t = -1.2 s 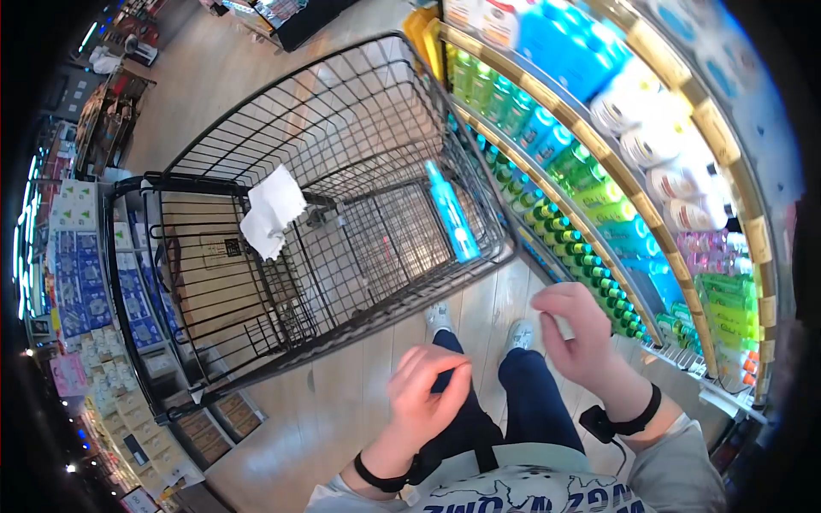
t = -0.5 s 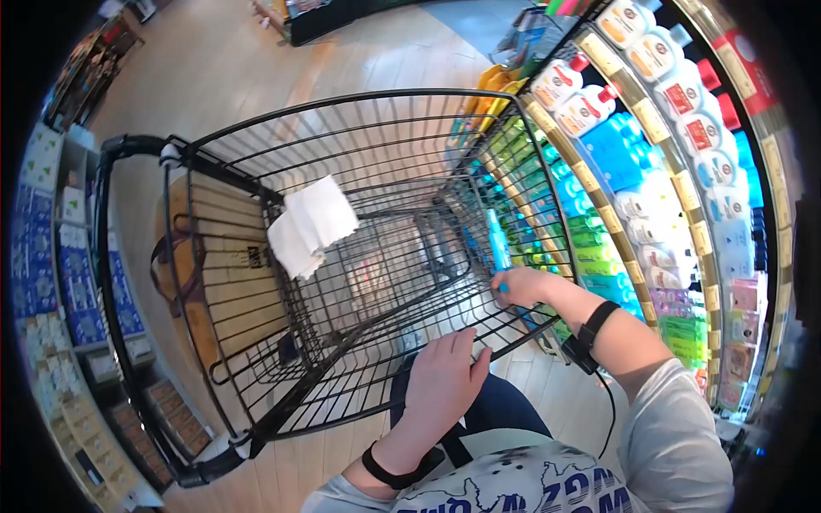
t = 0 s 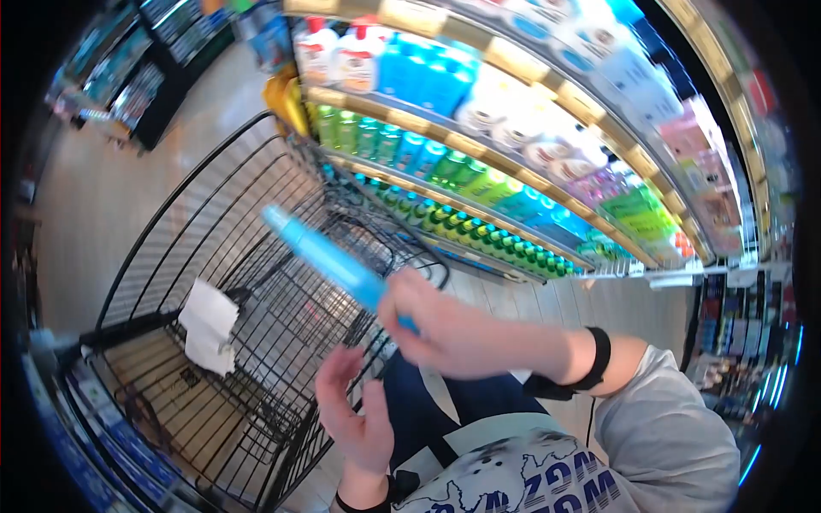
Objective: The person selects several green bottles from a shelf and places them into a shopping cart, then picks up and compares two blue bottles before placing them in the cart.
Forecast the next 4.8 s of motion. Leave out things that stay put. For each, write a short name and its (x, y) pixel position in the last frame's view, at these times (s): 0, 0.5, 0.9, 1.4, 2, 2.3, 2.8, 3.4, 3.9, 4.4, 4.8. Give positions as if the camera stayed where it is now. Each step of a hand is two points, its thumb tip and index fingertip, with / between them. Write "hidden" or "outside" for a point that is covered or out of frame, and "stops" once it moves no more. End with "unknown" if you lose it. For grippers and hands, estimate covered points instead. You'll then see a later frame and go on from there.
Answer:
slim blue spray bottle: (340, 267) (529, 294) (569, 300) (582, 238) (561, 227) stops
left hand: (383, 378)/(353, 353) (536, 293)/(527, 280) (572, 315)/(564, 309) (543, 288)/(533, 281) (548, 267)/(542, 261) (549, 264)/(542, 256) (558, 249)/(552, 231) (549, 277)/(543, 269) (487, 379)/(481, 379) (355, 444)/(324, 436) outside
right hand: (398, 335)/(386, 315) (562, 322)/(563, 307) (580, 290)/(572, 288) (588, 246)/(590, 237) (565, 230)/(566, 223) (563, 225)/(563, 221) (559, 224)/(559, 220) (570, 243)/(572, 238) (537, 354)/(537, 356) (552, 424)/(550, 420) (585, 446)/(583, 444)

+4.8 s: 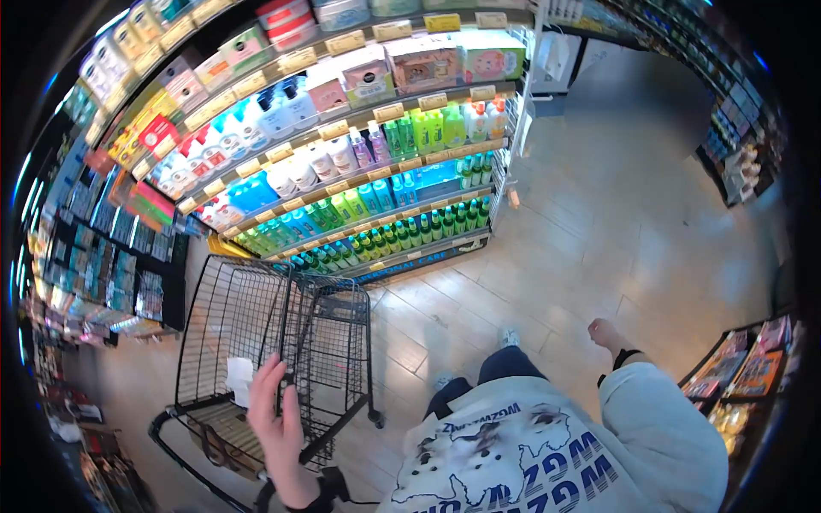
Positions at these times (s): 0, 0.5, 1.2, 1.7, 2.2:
left hand: (286, 393)/(276, 372) outside outside outside outside
right hand: (588, 329)/(589, 329) (599, 323)/(599, 324) (579, 329)/(579, 330) (582, 344)/(583, 344) (583, 345)/(584, 346)

